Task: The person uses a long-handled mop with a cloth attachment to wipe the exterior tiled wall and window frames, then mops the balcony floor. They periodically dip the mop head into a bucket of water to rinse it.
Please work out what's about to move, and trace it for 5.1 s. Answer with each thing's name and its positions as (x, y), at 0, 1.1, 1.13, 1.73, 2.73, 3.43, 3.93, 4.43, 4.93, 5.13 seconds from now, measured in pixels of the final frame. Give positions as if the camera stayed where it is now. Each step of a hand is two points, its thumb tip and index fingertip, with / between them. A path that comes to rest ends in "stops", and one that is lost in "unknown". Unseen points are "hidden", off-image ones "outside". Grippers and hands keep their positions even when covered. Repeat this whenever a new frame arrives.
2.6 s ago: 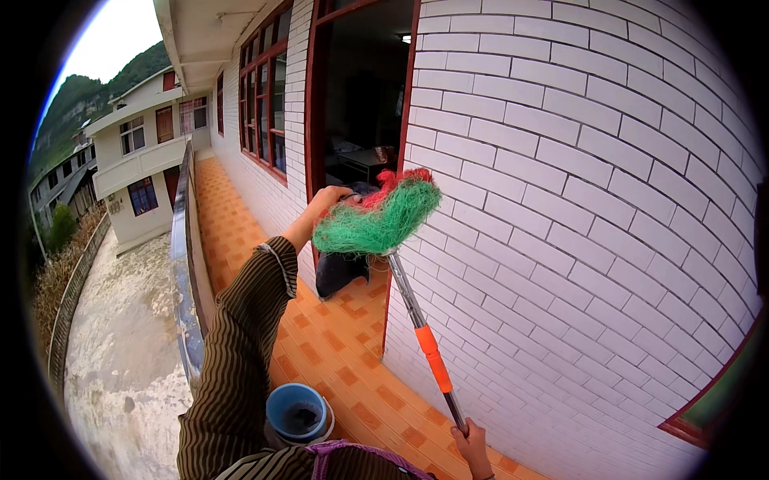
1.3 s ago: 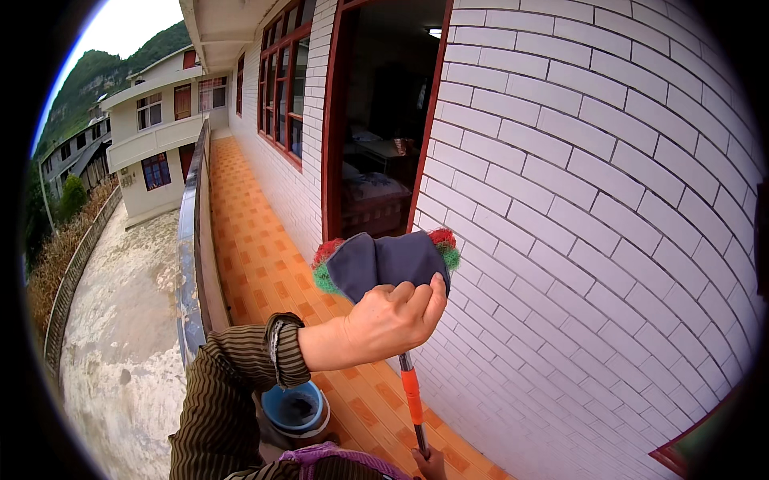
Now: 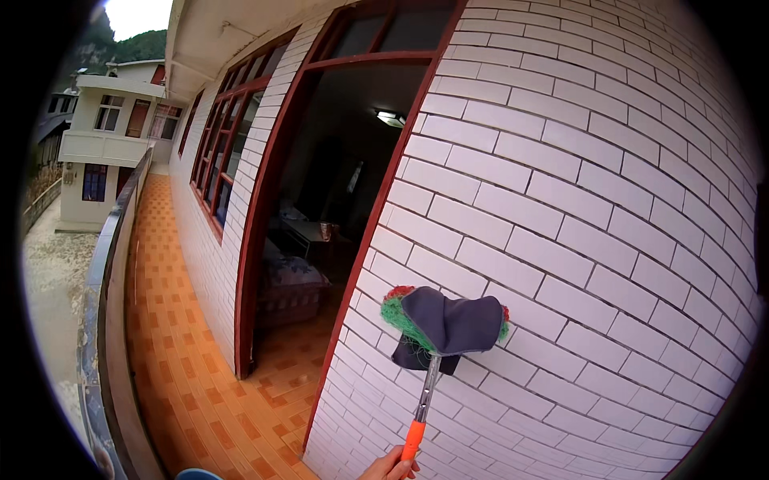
long-handled mop with green bristles and orange grips: (413, 442) (458, 299) (463, 302) (444, 190) (341, 52) (372, 56) (343, 64) (367, 51) (343, 53) (366, 50)
dark grey cloth: (451, 324) (522, 118) (529, 116) (460, 36) outside (341, 11) (319, 23) (335, 7) (309, 16) (331, 7)
left hand: (410, 462)/(417, 451) (401, 320)/(400, 322) (398, 319)/(397, 320) (371, 196)/(371, 211) (359, 106)/(358, 88) (398, 116)/(396, 94) (365, 112)/(363, 93) (390, 115)/(393, 88) (374, 102)/(370, 78) (393, 112)/(393, 81)
right hand: (398, 478)/outside (372, 398)/(370, 402) (370, 396)/(368, 399) (329, 366)/(326, 368) (304, 202)/(311, 196) (324, 219)/(337, 207) (312, 209)/(319, 199) (324, 216)/(331, 203) (320, 199)/(325, 187) (328, 211)/(333, 197)

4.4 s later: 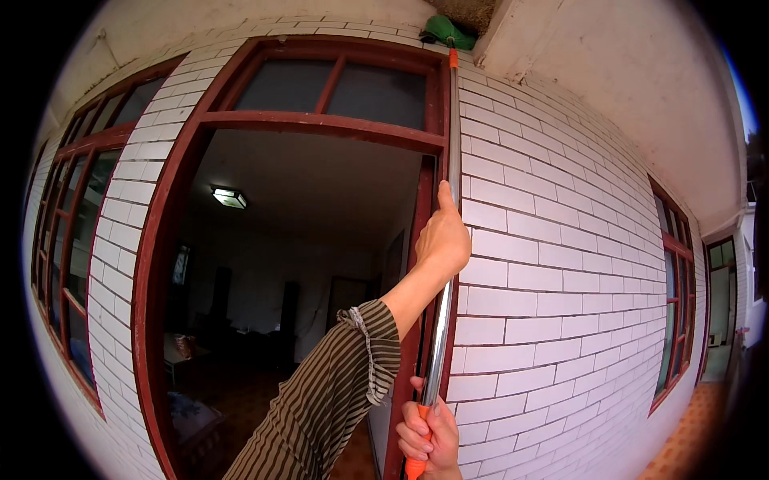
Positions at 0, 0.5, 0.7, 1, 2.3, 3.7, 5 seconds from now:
long-handled mop with green bristles and orange grips: (455, 132) (402, 117) (457, 131) (437, 121) (478, 135) (379, 127) (259, 84)
dark grey cloth: (428, 36) (368, 23) (424, 32) (418, 27) (433, 33) (373, 1) outside
left hand: (449, 231)/(434, 188) (411, 207)/(390, 164) (453, 226)/(436, 178) (430, 210)/(414, 168) (482, 230)/(462, 183) (390, 245)/(378, 199) (276, 161)/(280, 136)
right hand: (437, 404)/(412, 380) (425, 385)/(394, 361) (453, 395)/(427, 371) (429, 395)/(397, 370) (491, 402)/(462, 382) outside/(294, 456) (176, 352)/(179, 328)

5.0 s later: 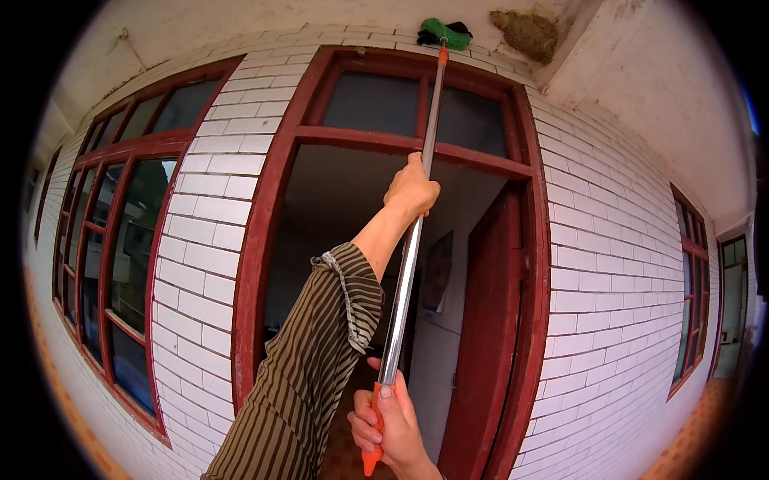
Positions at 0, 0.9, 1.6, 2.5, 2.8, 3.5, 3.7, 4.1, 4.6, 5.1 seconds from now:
long-handled mop with green bristles and orange grips: (433, 120) (442, 151) (233, 151) (271, 216) (256, 334) (247, 335) (265, 250) (272, 259) (400, 294) (497, 315)
dark grey cloth: (457, 29) (450, 37) (237, 40) (249, 97) (253, 153) (252, 151) (249, 110) (268, 123) (396, 116) (508, 154)
left hand: (425, 189)/(415, 161) (437, 241)/(421, 205) (255, 216)/(243, 197) (275, 397)/(257, 358) outside outside (298, 435)/(279, 406) (295, 369)/(285, 349) (425, 417)/(421, 406) (496, 425)/(488, 411)
right hand: (384, 384)/(368, 360) (388, 445)/(375, 420) (287, 422)/(273, 403) outside outside outside outside outside outside outside

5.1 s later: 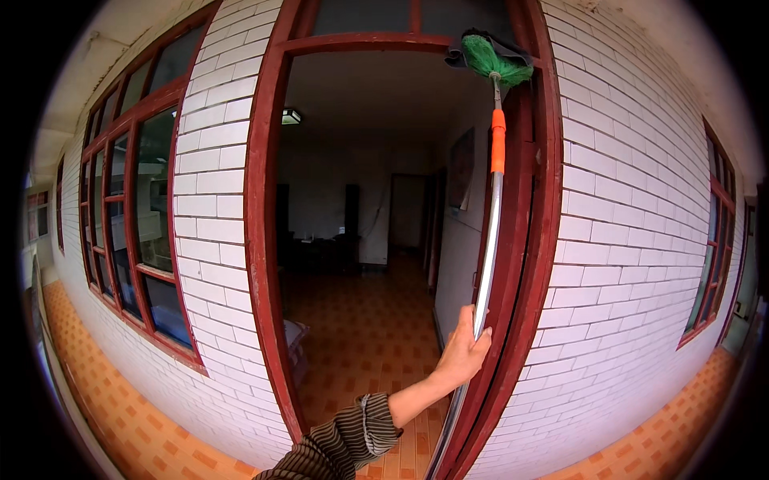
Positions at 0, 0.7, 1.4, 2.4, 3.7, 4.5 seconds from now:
long-handled mop with green bristles and orange grips: (495, 210) (378, 238) (451, 210) (461, 203) (590, 259) (571, 290)
dark grey cloth: (499, 44) (374, 82) (403, 73) (418, 63) (573, 103) (577, 129)
left hand: (489, 329)/(483, 313) (398, 353)/(389, 340) (447, 334)/(437, 312) (471, 333)/(465, 311) (570, 360)/(565, 341) (551, 390)/(551, 373)
right hand: (375, 453)/(373, 446) (378, 468)/(378, 464) (369, 470)/(370, 469) (398, 454)/(400, 458) outside outside

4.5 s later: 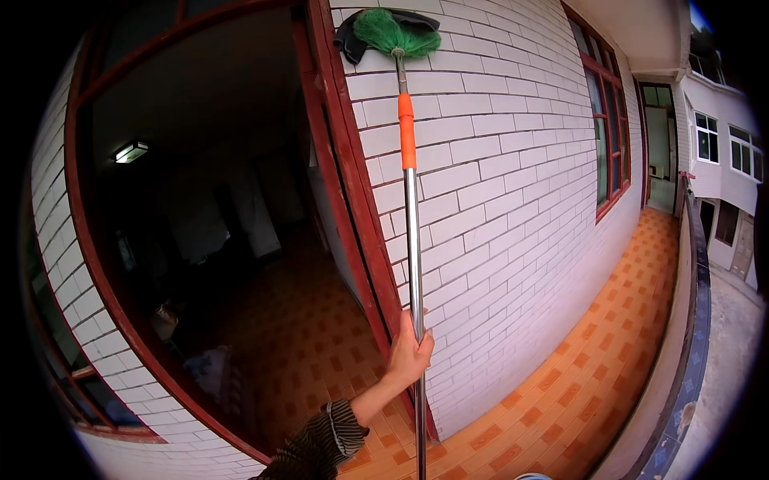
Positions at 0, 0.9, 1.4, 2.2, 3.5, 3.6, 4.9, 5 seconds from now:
long-handled mop with green bristles and orange grips: (411, 210) (407, 317) (404, 367) (429, 297) (438, 389) (459, 367) (354, 467) (352, 466)
dark grey cloth: (353, 38) (351, 165) (378, 233) (413, 134) (477, 278) (495, 261) (408, 386) (403, 385)
left hand: (426, 333)/(418, 314) (409, 451)/(399, 442) outside (367, 474)/outside outside outside outside outside
right hand: (407, 473)/(414, 470) (384, 342)/(389, 336) (360, 388)/(364, 393) (388, 305)/(393, 309) (420, 383)/(420, 388) (435, 369)/(435, 375) (337, 465)/(339, 471) (333, 464)/(335, 471)

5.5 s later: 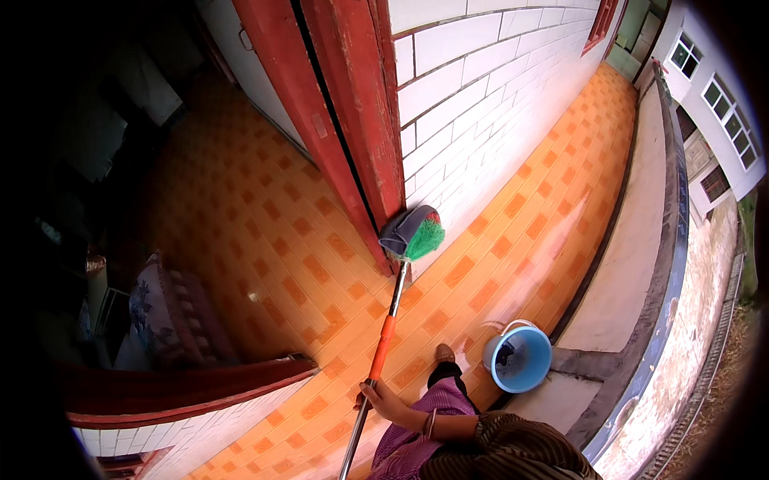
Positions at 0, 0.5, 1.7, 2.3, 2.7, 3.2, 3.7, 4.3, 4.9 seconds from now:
long-handled mop with green bristles and orange grips: (376, 372) (404, 369) (458, 243) (480, 285) (439, 337) (423, 325) (508, 231) (481, 259) (497, 245)
dark grey cloth: (402, 228) (418, 231) (497, 133) (533, 173) (473, 240) (449, 238) (527, 160) (494, 210) (494, 210)
left hand: (375, 431)/(367, 438) (372, 455)/(364, 463) (370, 414)/(360, 424) (369, 427)/(362, 432) (375, 463)/(366, 464) (402, 467)/(395, 471) (451, 394)/(445, 400) (432, 422)/(425, 426) (456, 411)/(450, 414)
right hand: (361, 382)/(362, 387) (387, 380)/(388, 389) (447, 244)/(451, 252) (471, 285)/(468, 286) (382, 415)/(381, 420) (383, 403)/(387, 409) (490, 262)/(491, 263) (461, 296)/(464, 295) (481, 287)/(495, 278)

